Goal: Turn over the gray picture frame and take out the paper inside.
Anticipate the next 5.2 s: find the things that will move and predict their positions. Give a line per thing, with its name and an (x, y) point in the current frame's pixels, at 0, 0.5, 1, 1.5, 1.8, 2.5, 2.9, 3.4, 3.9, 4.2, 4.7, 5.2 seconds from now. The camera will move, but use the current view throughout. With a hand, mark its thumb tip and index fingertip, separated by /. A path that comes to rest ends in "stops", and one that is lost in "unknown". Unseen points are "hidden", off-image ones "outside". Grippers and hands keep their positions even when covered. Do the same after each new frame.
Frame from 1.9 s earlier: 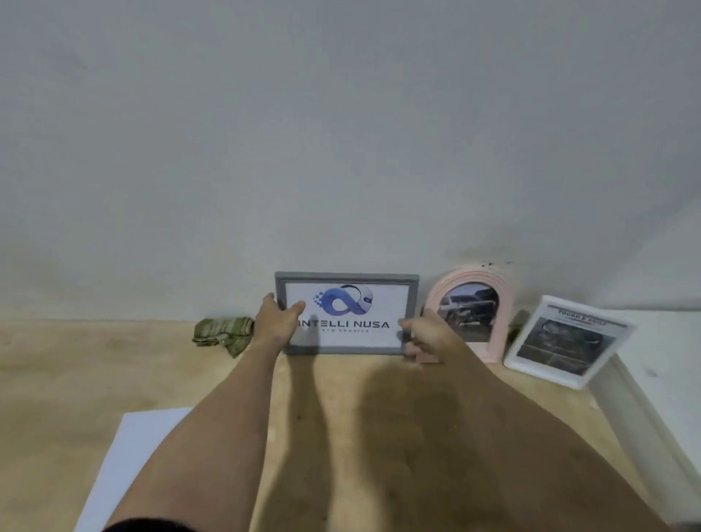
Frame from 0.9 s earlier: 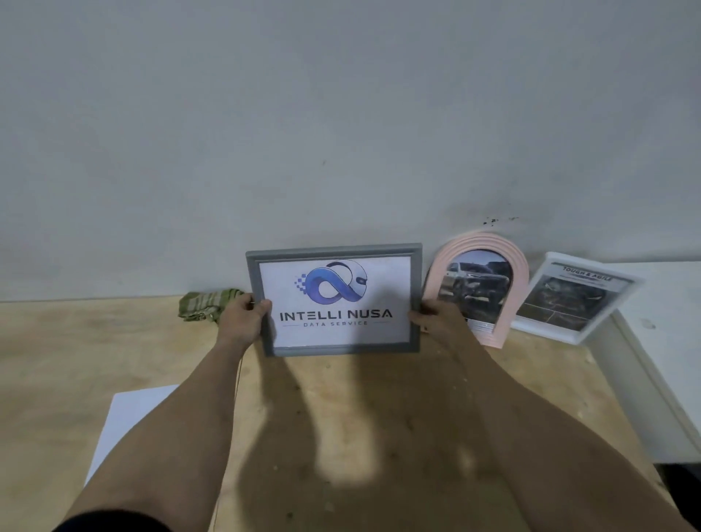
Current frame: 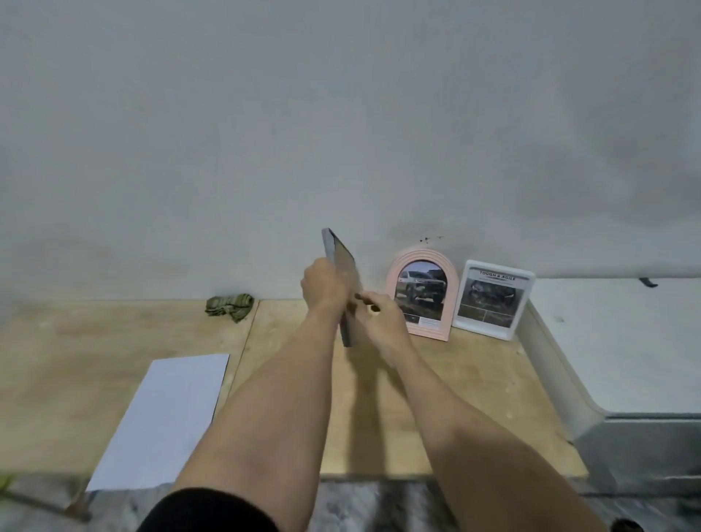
gray picture frame: (341, 285) (320, 363) (303, 410) stops
brown backing board: (348, 274) (320, 365) (303, 410) (303, 412) (304, 415) (309, 403) (387, 369) (438, 387) stops
paper with logo on white: (283, 310) (260, 323) (255, 370) (304, 410) (304, 410) (304, 410) (304, 410) (304, 410) (304, 410) (304, 410) (305, 408) (301, 402)
left hand: (335, 275)/(333, 277) (250, 355)/(257, 357) (244, 397)/(243, 405) (275, 383)/(265, 379) (282, 364)/(263, 372) (272, 343)/(258, 359) (318, 351)/(320, 347) (375, 382)/(376, 373) (356, 378)/(358, 383) (283, 397)/(278, 391) (259, 402)/(248, 404) (258, 398)/(250, 396)
right hand: (358, 302)/(353, 301) (394, 360)/(388, 364) (367, 408)/(369, 406) (333, 449)/(371, 409) (334, 449)/(370, 407) (351, 401)/(356, 398) (445, 378)/(441, 372) (498, 386)/(494, 384) (454, 380)/(451, 386) (372, 404)/(371, 402) (370, 419)/(366, 402) (359, 405)/(364, 397)

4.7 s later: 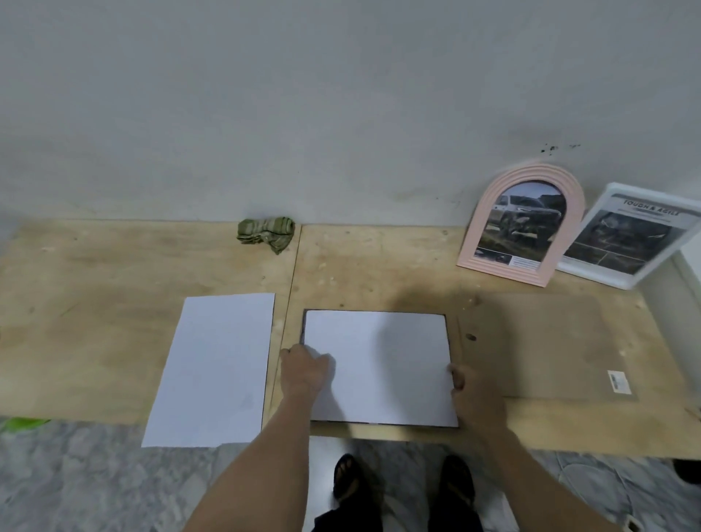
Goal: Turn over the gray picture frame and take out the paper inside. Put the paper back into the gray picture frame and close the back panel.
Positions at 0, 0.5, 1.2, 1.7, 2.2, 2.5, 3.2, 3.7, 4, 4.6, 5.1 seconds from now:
paper with logo on white: (378, 367) (378, 365) (212, 334) (104, 345) stops
paper with dark logo print: (215, 369) (215, 369) (215, 369) (215, 369) (215, 369) (225, 367) (210, 375) (293, 321) (380, 359) stops
left hand: (324, 359)/(308, 356) (325, 358)/(316, 357) (153, 397)/(142, 395) (65, 411)/(46, 419) (90, 409)/(108, 426) (167, 429)/(165, 436) (117, 450)/(127, 433) (218, 351)/(202, 363) (307, 341)/(309, 342) (306, 349)/(299, 349) (304, 346)/(309, 343)
right hand: (460, 386)/(451, 362) (450, 372)/(453, 360) (255, 285)/(260, 287) (124, 281)/(124, 281) (157, 283)/(159, 281) (205, 303)/(207, 295) (212, 311)/(221, 311) (329, 289)/(341, 292) (436, 340)/(440, 345) (439, 346)/(446, 338) (439, 339)/(449, 333)

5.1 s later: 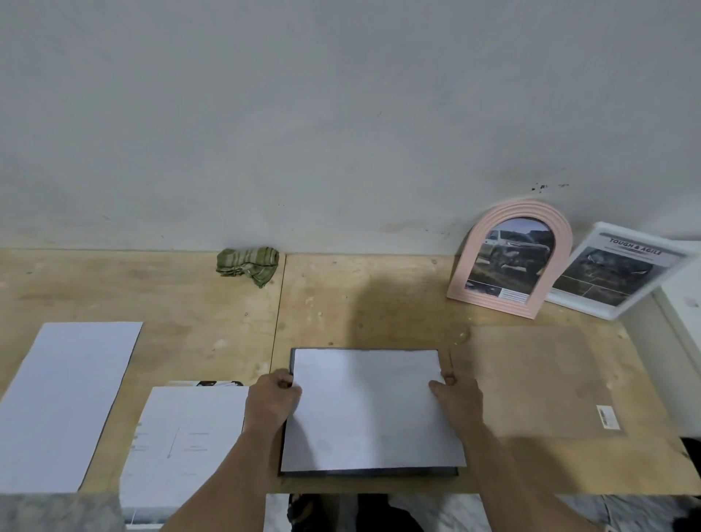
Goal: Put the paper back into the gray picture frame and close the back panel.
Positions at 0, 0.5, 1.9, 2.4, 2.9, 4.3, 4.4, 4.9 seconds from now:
gray picture frame: (368, 412) (368, 412) (368, 412) (368, 412) (368, 412) (359, 394) stops
brown backing board: (535, 381) (535, 381) (410, 391) (365, 428) (371, 421) (357, 402) stops
paper with dark logo print: (370, 410) (370, 411) (303, 368) (303, 368) (303, 368) (287, 360) stops
left hand: (294, 395)/(299, 393) (331, 367)/(337, 369) (326, 394)/(333, 384) (281, 432)/(287, 424) (293, 438)/(293, 435) (290, 449)/(293, 415) (288, 447)/(291, 415) (292, 442)/(294, 425)
right hand: (434, 382)/(443, 373) (449, 377)/(452, 371) (497, 404)/(494, 405) (456, 442)/(444, 432) (440, 429)/(442, 417) (422, 441)/(427, 433) (420, 445)/(426, 438) (423, 413)/(430, 418)

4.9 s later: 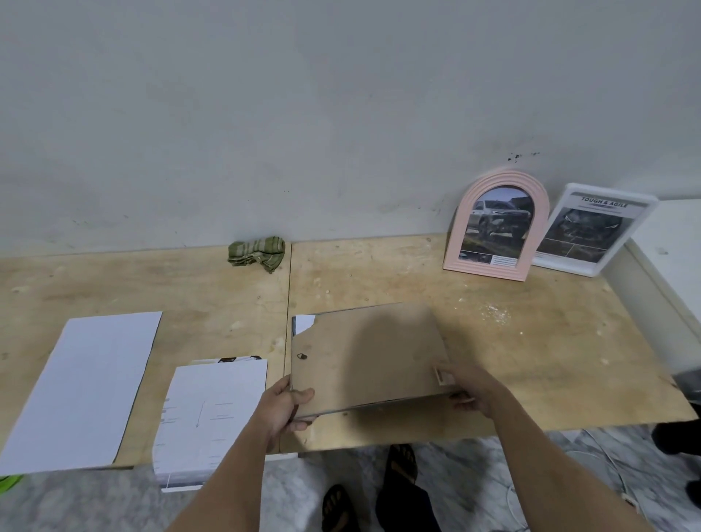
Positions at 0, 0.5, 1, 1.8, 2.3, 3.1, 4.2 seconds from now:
gray picture frame: (370, 360) (380, 371) (371, 354) (373, 348) (373, 343) (304, 249) (237, 342)
brown backing board: (370, 360) (381, 371) (372, 354) (373, 349) (373, 343) hidden hidden
paper with dark logo print: (305, 322) (313, 324) (303, 305) (316, 308) (314, 306) hidden (229, 334)
left hand: (313, 396)/(313, 384) (309, 382)/(315, 382) (298, 354)/(304, 357) (351, 388)/(345, 385) (355, 380)/(350, 383) (298, 226)/(290, 235) (156, 348)/(166, 351)
right hand: (431, 360)/(438, 368) (435, 353)/(438, 357) (425, 348)/(427, 343) (404, 388)/(440, 378) (398, 377)/(409, 375) (331, 297)/(328, 282) (244, 239)/(257, 230)

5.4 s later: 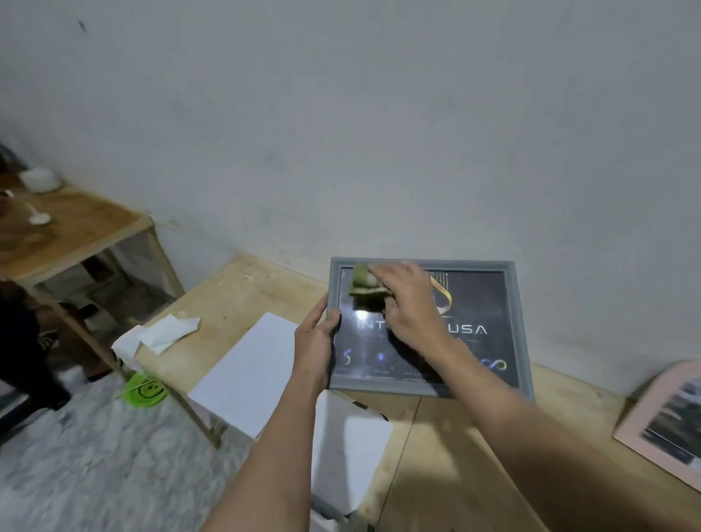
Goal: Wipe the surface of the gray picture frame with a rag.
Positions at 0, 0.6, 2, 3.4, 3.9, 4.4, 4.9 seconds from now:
gray picture frame: (427, 328) (423, 284) (385, 285) (378, 289) (342, 312) (321, 319) (345, 304)
paper with dark logo print: (427, 328) (423, 284) (385, 285) (378, 289) (342, 312) (321, 319) (345, 304)
green striped rag: (368, 287) (354, 298) (387, 216) (439, 248) (417, 341) (373, 360) (302, 366)
left hand: (340, 311)/(337, 292) (328, 266)/(324, 254) (279, 246)/(294, 266) (283, 265)/(297, 281) (250, 289)/(266, 302) (223, 297)/(242, 311) (238, 284)/(256, 306)
right hand: (396, 305)/(370, 270) (402, 309)/(355, 283) (424, 241)/(388, 209) (469, 273)/(442, 232) (442, 333)/(400, 317) (398, 361)/(356, 346) (321, 380)/(273, 369)

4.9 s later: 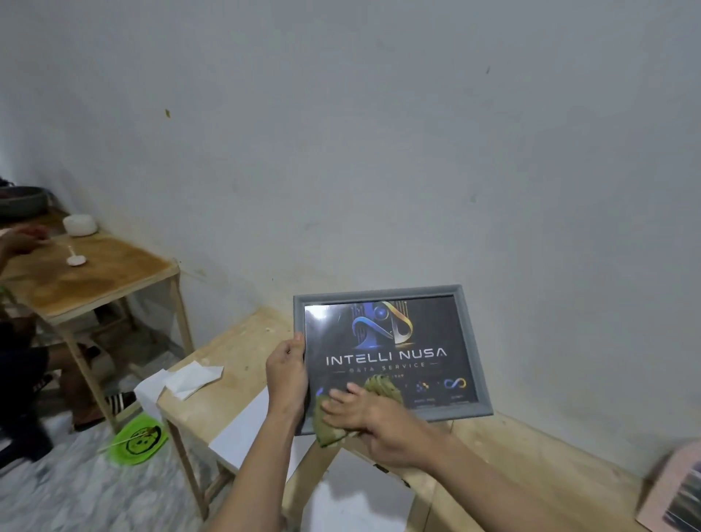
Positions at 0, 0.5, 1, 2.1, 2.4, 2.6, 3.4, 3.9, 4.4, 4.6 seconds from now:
gray picture frame: (389, 358) (406, 319) (389, 348) (361, 346) (403, 351) (424, 352) (389, 339) (365, 349) (352, 348) (362, 359)
paper with dark logo print: (389, 358) (406, 319) (389, 348) (361, 346) (403, 351) (424, 352) (389, 339) (365, 349) (352, 348) (362, 359)
green striped rag: (345, 415) (326, 338) (315, 442) (426, 380) (435, 282) (347, 278) (381, 350) (431, 393) (420, 382) (422, 356)
left hand: (298, 333)/(311, 355) (293, 319)/(310, 324) (313, 321)/(318, 330) (286, 319)/(292, 335) (321, 317)/(330, 332) (333, 314)/(342, 321) (308, 316)/(321, 322) (293, 320)/(307, 328) (283, 326)/(292, 328) (289, 334)/(302, 342)
right hand: (371, 426)/(326, 413) (328, 362)/(301, 329) (341, 429)/(309, 427) (454, 388)/(427, 364) (440, 309)/(426, 276) (354, 308)/(334, 278) (396, 339)/(378, 334) (460, 387)/(437, 393) (446, 385)/(421, 380) (446, 353)/(421, 339)

